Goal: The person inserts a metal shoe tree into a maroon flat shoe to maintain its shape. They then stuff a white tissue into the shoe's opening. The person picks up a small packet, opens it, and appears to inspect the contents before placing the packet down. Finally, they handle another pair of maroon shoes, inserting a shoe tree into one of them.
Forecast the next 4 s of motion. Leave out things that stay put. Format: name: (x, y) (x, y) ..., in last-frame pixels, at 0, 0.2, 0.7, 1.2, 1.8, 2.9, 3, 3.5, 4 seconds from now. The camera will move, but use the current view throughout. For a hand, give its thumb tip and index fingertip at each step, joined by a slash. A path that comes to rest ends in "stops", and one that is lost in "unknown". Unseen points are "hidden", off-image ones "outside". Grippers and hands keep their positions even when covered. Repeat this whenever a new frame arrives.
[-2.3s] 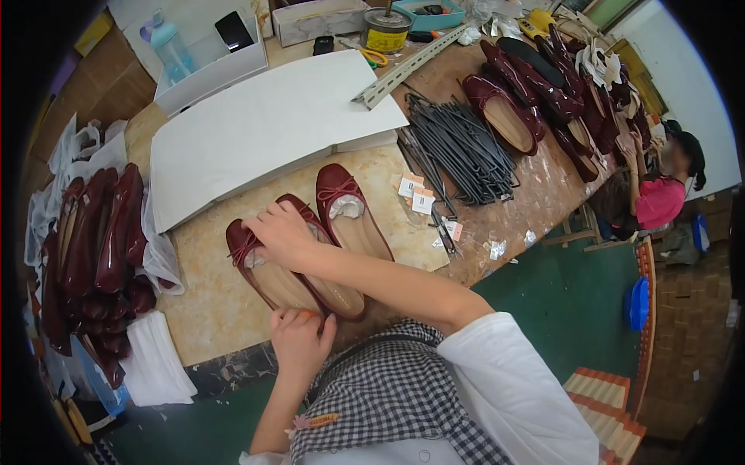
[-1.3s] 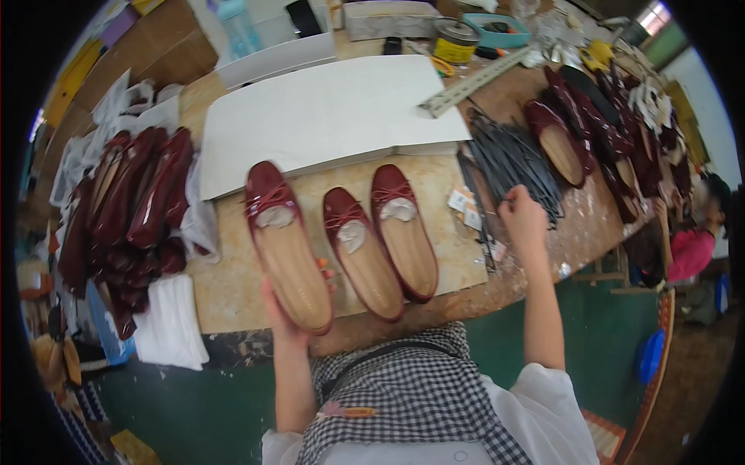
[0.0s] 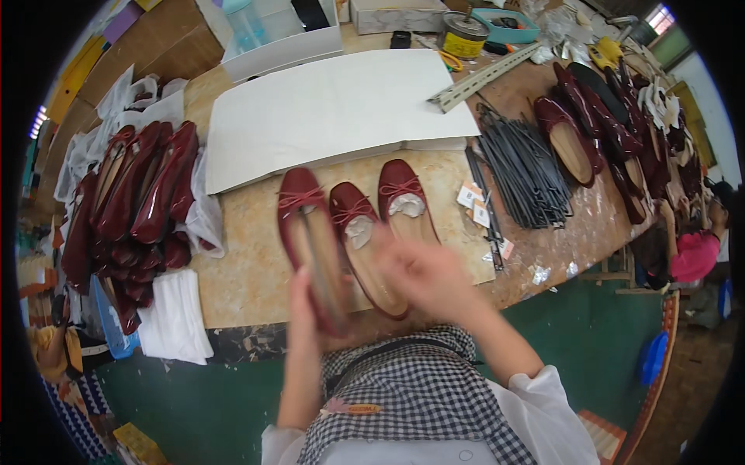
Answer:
maroon flat shoe with bow: (311, 250) (271, 257) (271, 257) (271, 257) (271, 257) (271, 257) (271, 257) (271, 257) (255, 254)
maroon flat shoe with bow: (363, 246) (363, 246) (346, 240) (329, 225) (343, 237) (317, 254) (317, 254) (317, 254) (302, 253)
maroon flat shoe with bow: (407, 216) (407, 216) (407, 216) (407, 216) (407, 216) (367, 220) (369, 222) (398, 237) (329, 306)
thin black shoe tree rod: (313, 253) (262, 267) (262, 267) (262, 267) (262, 267) (262, 267) (262, 267) (262, 267) (244, 272)
thin black shoe tree rod: hidden (501, 190) (458, 177) (362, 227) hidden (330, 265) (330, 265) (330, 265) (312, 248)
thin black shoe tree rod: hidden hidden hidden hidden (483, 184) (392, 219) (394, 219) (415, 233) (335, 302)
left hand: (302, 269)/(326, 264) (318, 262)/(288, 232) (326, 248)/(353, 241) (309, 250)/(333, 228) (339, 259)/(308, 228) (371, 248)/(358, 220) (370, 249)/(358, 221) (408, 263)/(397, 248) (312, 294)/(302, 247)
right hand: (390, 264)/(384, 247) (502, 207)/(510, 211) (475, 230)/(477, 213) (389, 267)/(384, 245) (492, 205)/(495, 197) (416, 261)/(414, 243) (415, 258)/(413, 240) (418, 271)/(413, 252) (465, 272)/(459, 253)

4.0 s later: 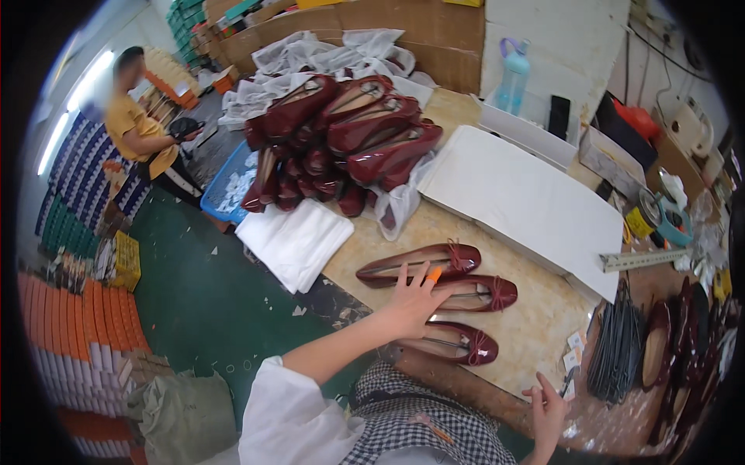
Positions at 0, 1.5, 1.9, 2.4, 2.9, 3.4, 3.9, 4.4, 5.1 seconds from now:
maroon flat shoe with bow: (655, 345) (654, 347) (636, 315) (436, 296) (417, 294) (441, 302) stops
maroon flat shoe with bow: hidden (660, 363) (605, 349) (450, 308) (475, 319) stops
maroon flat shoe with bow: hidden (691, 327) (691, 327) (691, 321) (534, 338) (536, 330) (548, 317) (527, 326) (514, 334)
white tissue paper: hidden hidden hidden hidden (538, 211) (531, 203) (515, 388) (522, 350) (535, 313)
left hand: (428, 323)/(454, 287) (365, 106)/(366, 98) (586, 339)/(584, 310) (435, 304)/(439, 269) (411, 297)/(413, 273) (538, 212)/(538, 197) (526, 362)/(535, 356) (508, 398)/(503, 389) (563, 266)/(569, 242)
right hand: (536, 389)/(541, 373) (646, 385)/(660, 377) (640, 365)/(643, 354) (680, 346)/(683, 347) (493, 377)/(501, 363) (518, 390)/(536, 365) (518, 370)/(510, 354) (528, 355)/(530, 341) (540, 337)/(554, 320)

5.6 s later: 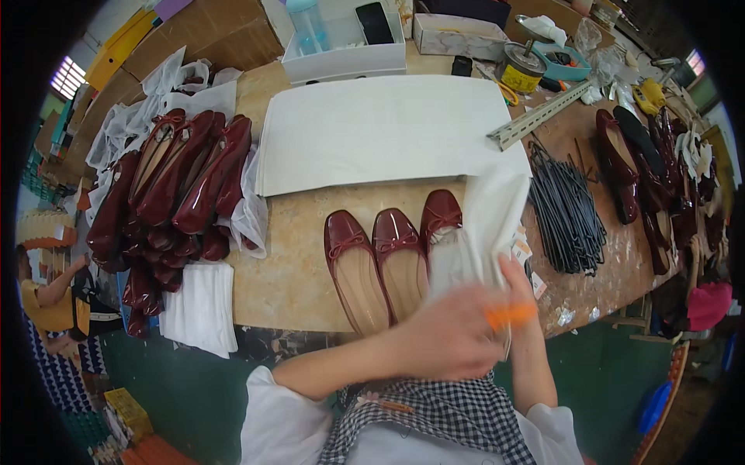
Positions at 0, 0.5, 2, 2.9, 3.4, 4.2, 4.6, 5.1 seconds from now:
white tissue paper: (480, 244) (436, 240) hidden hidden hidden hidden hidden hidden
red plastic bag: hidden hidden outside outside (450, 22) (454, 35) stops
left hand: (485, 317)/(480, 305) (395, 259)/(410, 259) (428, 107)/(421, 116) (421, 103)/(413, 114) stops
right hand: (497, 258)/(485, 240) (433, 260)/(428, 233) (485, 9)/(484, 2) (491, 7)/(486, 4) (467, 53)/(470, 35) (463, 37)/(465, 38) (455, 28)/(458, 28) (496, 9)/(495, 6)

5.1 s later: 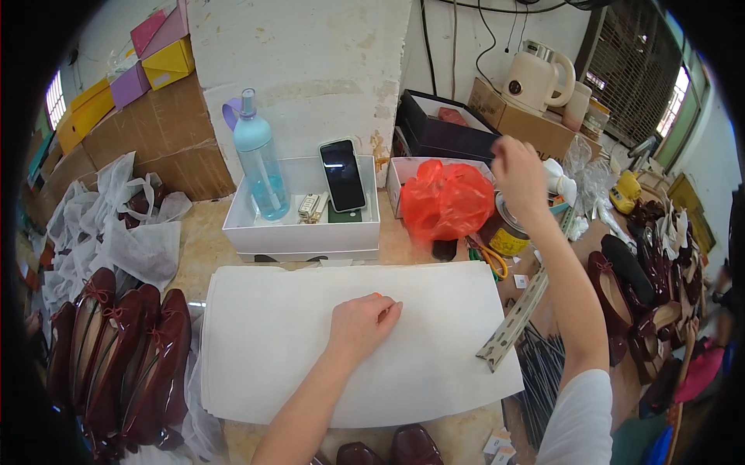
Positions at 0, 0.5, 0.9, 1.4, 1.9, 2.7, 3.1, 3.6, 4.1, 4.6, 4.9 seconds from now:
orange and silver snack packet: hidden hidden hidden (584, 333) outside outside outside outside outside outside outside
left hand: (398, 306)/(391, 313) (402, 307)/(394, 312) (401, 308)/(393, 313) (416, 299)/(407, 298) outside outside outside outside outside outside outside
right hand: (498, 157)/(496, 152) (464, 170)/(460, 155) (469, 166)/(469, 163) (631, 302)/(618, 293) outside/(626, 456) outside outside outside outside outside outside

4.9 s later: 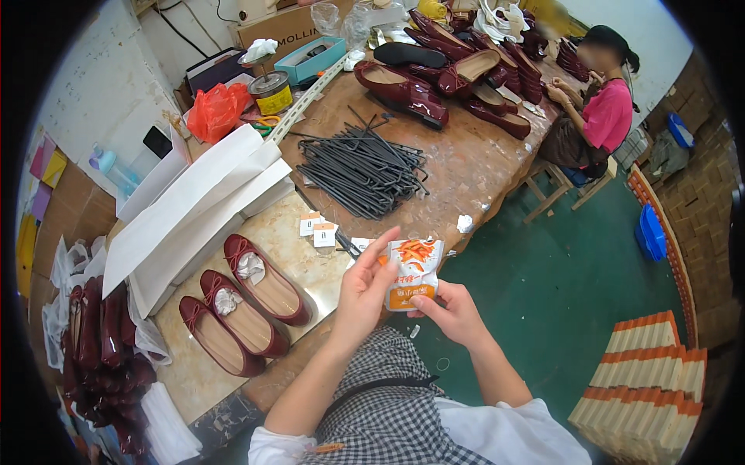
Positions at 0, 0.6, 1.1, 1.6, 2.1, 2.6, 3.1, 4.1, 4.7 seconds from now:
orange and silver snack packet: (412, 274) (412, 272) (409, 274) (412, 271) (412, 277) (414, 283) (420, 307) (396, 403) (401, 411)
left hand: (394, 259)/(404, 240) (404, 288)/(399, 288) (388, 286)/(404, 293) (399, 289)/(406, 287) (406, 287)/(410, 279) (409, 302)/(405, 288) (400, 320)/(403, 300) (394, 440)/(416, 438) (396, 445)/(421, 443)
right hand: (413, 300)/(405, 294) (415, 294)/(420, 295) (422, 286)/(416, 299) (415, 302)/(408, 300) (410, 314)/(410, 303) (408, 309)/(412, 293) (416, 319)/(423, 302) (428, 410)/(416, 410) (431, 421)/(420, 416)

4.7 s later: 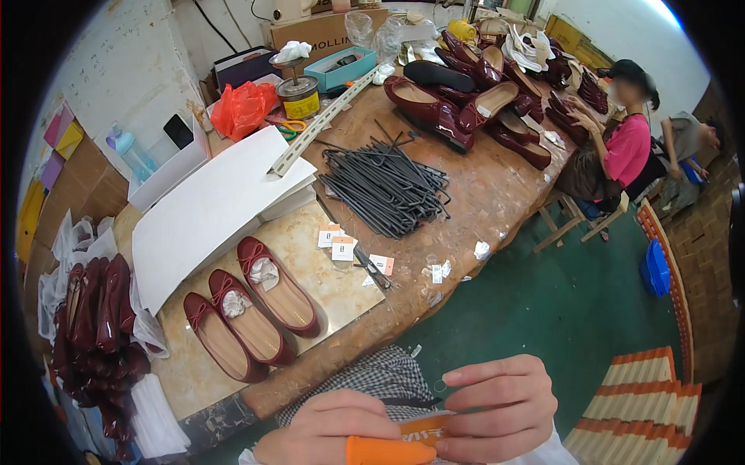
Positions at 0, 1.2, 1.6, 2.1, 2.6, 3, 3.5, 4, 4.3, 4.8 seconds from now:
orange and silver snack packet: (424, 435) (433, 424) (423, 360) (416, 329) (433, 299) (421, 288) (422, 290) (354, 262) (318, 259) (295, 276)
left hand: outside (418, 441)/(440, 423) (415, 373)/(430, 344) (405, 337)/(408, 322) (407, 339)/(408, 314) (402, 327)/(406, 310) (394, 321)/(401, 305) (347, 293)/(355, 274) (318, 288)/(331, 298) (311, 284)/(322, 311)
right hand: (453, 445)/(444, 440) (445, 409)/(438, 403) (418, 365)/(431, 348) (412, 350)/(419, 333) (442, 311)/(434, 304) (432, 321)/(432, 316) (420, 327)/(419, 324) (492, 294)/(430, 298) (451, 293)/(439, 272) (459, 294)/(465, 271)

